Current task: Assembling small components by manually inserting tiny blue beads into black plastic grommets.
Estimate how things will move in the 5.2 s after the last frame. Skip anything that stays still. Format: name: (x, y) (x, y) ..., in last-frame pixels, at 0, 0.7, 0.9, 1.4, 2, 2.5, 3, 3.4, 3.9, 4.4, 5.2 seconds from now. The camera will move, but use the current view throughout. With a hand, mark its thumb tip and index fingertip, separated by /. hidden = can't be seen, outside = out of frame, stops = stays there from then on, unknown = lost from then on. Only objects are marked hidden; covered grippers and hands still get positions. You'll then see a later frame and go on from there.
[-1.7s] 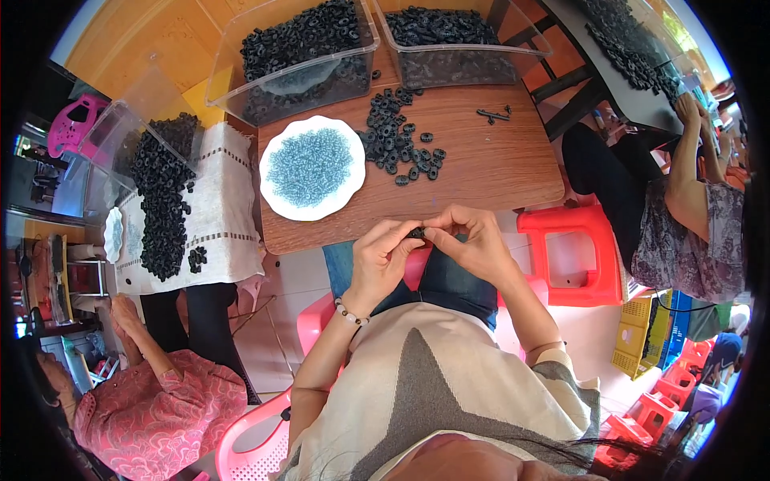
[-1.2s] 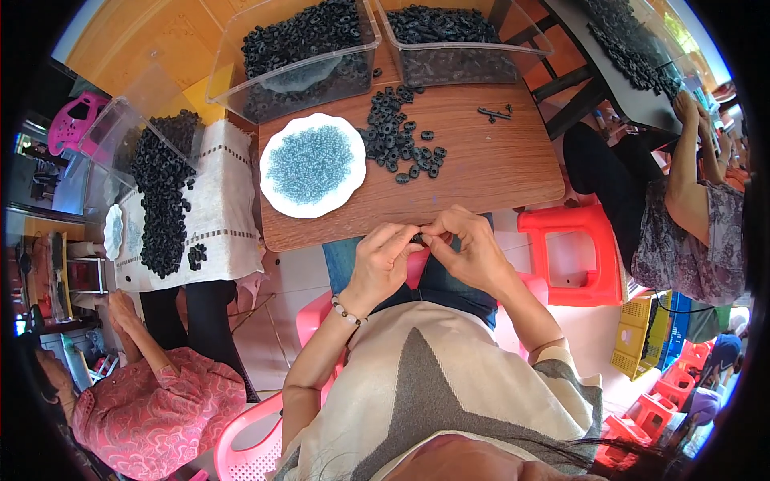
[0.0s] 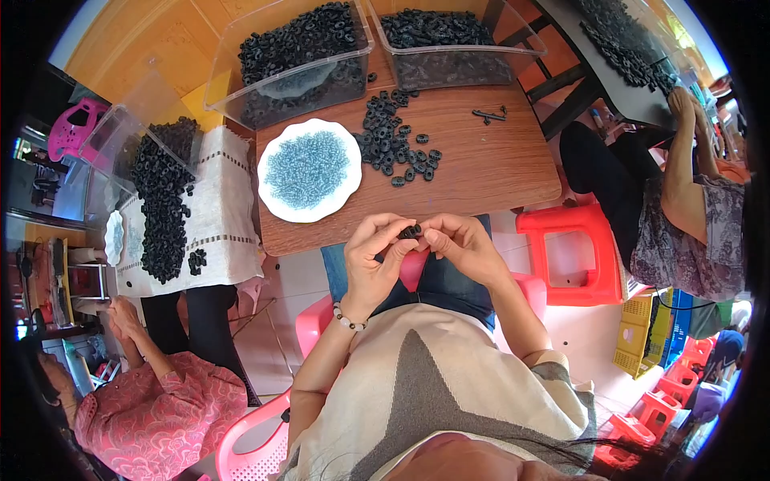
black plastic grommet: (410, 232) (431, 245) (432, 250) (424, 236) hidden hidden hidden hidden hidden hidden hidden
black plastic grommet: (421, 138) (421, 138) (421, 138) (421, 138) (421, 138) (421, 138) (422, 136) (413, 180) (384, 210) (375, 214) (369, 208)
left hand: (415, 242)/(412, 220) (429, 254)/(434, 232) (430, 256)/(432, 238) (428, 252)/(419, 229) (411, 230)/(404, 219) (404, 227)/(402, 227) (404, 224)/(400, 223) (405, 216)/(399, 198) (393, 218)/(388, 197) (381, 215)/(388, 208) (378, 212)/(378, 195)
right hand: (427, 233)/(415, 231) (451, 236)/(412, 244) (447, 238)/(416, 249) (454, 208)/(415, 225) (432, 121)/(441, 119) (435, 106)/(434, 101) (425, 143)/(428, 134) (420, 184)/(410, 174) (398, 207)/(395, 200) (368, 151)/(366, 145) (353, 145)/(350, 141)

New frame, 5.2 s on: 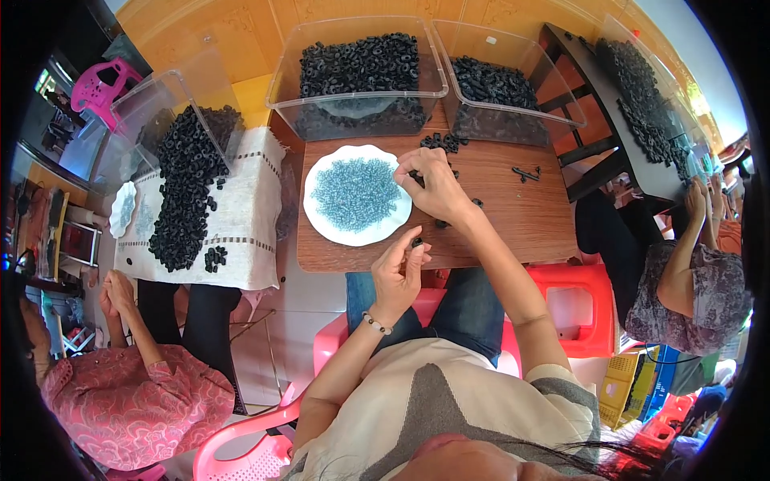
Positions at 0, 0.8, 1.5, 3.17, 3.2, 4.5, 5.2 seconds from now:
black plastic grommet: (416, 243) (425, 245) (430, 252) (434, 252) stops
left hand: (420, 247)/(421, 231) (420, 248)/(427, 235) (431, 257)/(433, 244) (436, 259)/(434, 241) stops
right hand: (403, 179)/(402, 175) (435, 238)/(434, 244) (435, 245)/(430, 240) (449, 250)/(445, 243) stops

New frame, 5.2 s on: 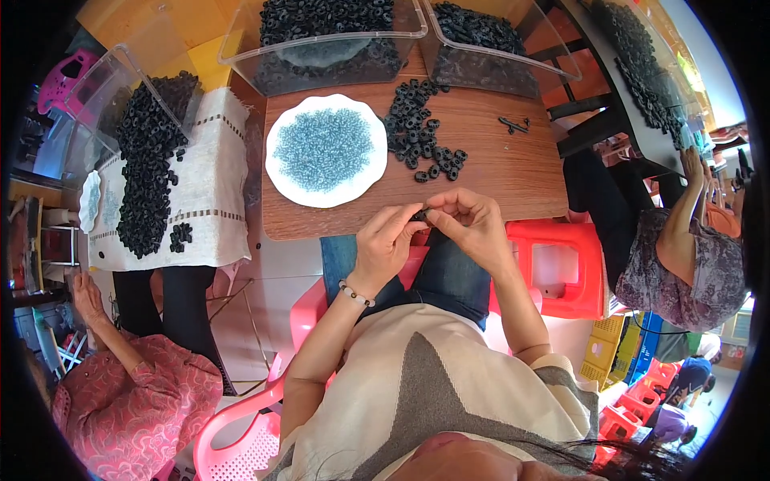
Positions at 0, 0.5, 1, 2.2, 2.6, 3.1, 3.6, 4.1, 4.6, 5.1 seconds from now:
black plastic grommet: (420, 215) (421, 221) (421, 216) (430, 228) (425, 222) hidden hidden hidden hidden hidden
black plastic grommet: (432, 124) (432, 124) (432, 124) (432, 124) (432, 124) (432, 124) (432, 124) (431, 158) (408, 201) (411, 206)
left hand: (419, 223)/(418, 204) (418, 228)/(420, 210) (423, 224)/(419, 207) (436, 240)/(430, 216) (433, 237)/(420, 211) (422, 220)/(420, 209) (419, 218)/(415, 214) (413, 213)/(410, 197) (412, 212)/(408, 188) (416, 211)/(414, 197)
right hand: (432, 213)/(429, 206) (433, 220)/(432, 218) (432, 217)/(428, 205) (447, 212)/(417, 226) (435, 210)/(427, 216) (508, 41)/(510, 28) (444, 127)/(439, 114) (439, 163)/(433, 154) (419, 196)/(417, 185) (377, 165)/(375, 156)

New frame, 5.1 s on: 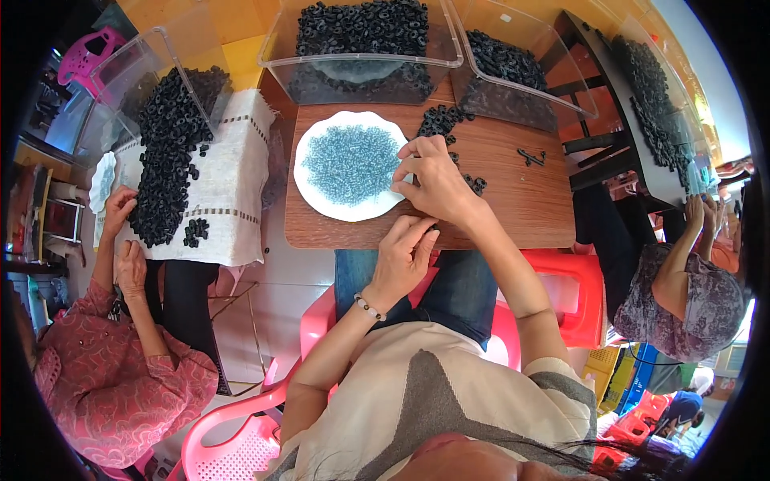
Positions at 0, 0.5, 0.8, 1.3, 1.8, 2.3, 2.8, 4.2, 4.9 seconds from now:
black plastic grommet: (432, 227) (429, 225) (421, 219) (425, 225) (427, 226) (430, 227) (429, 228) (438, 238) (445, 245)
tiny blue bead: hidden (400, 173) (408, 178) (435, 221) hidden hidden hidden hidden hidden
left hand: (435, 233)/(434, 219) (434, 234)/(431, 217) (425, 227)/(424, 208) (424, 230)/(426, 210) (426, 232)/(429, 212) (431, 235)/(432, 214) (433, 236)/(433, 217) (426, 240)/(437, 228) (440, 248)/(446, 233)
right hand: (401, 185)/(400, 176) (404, 176)/(405, 173) (413, 180)/(411, 182) (443, 223)/(445, 217) (439, 219)/(442, 212) (455, 139)/(453, 132) (471, 155)/(472, 150) (443, 236)/(448, 233) (457, 237)/(428, 245)

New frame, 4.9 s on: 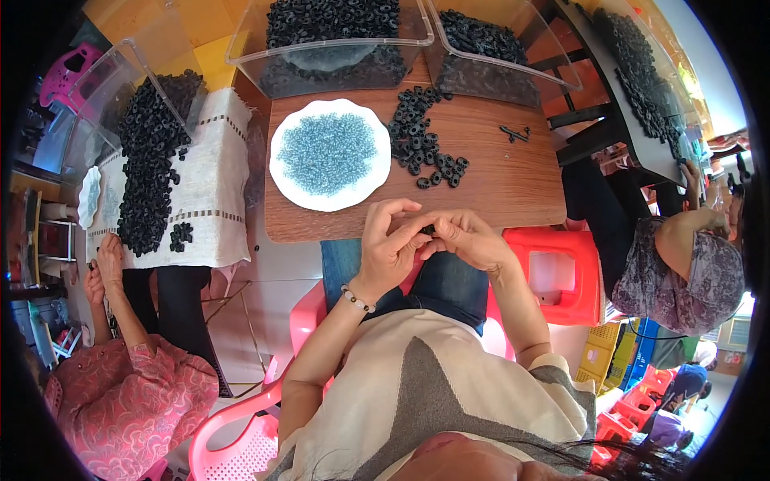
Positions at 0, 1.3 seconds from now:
right hand: (440, 220)/(411, 230) (516, 44)/(518, 32)

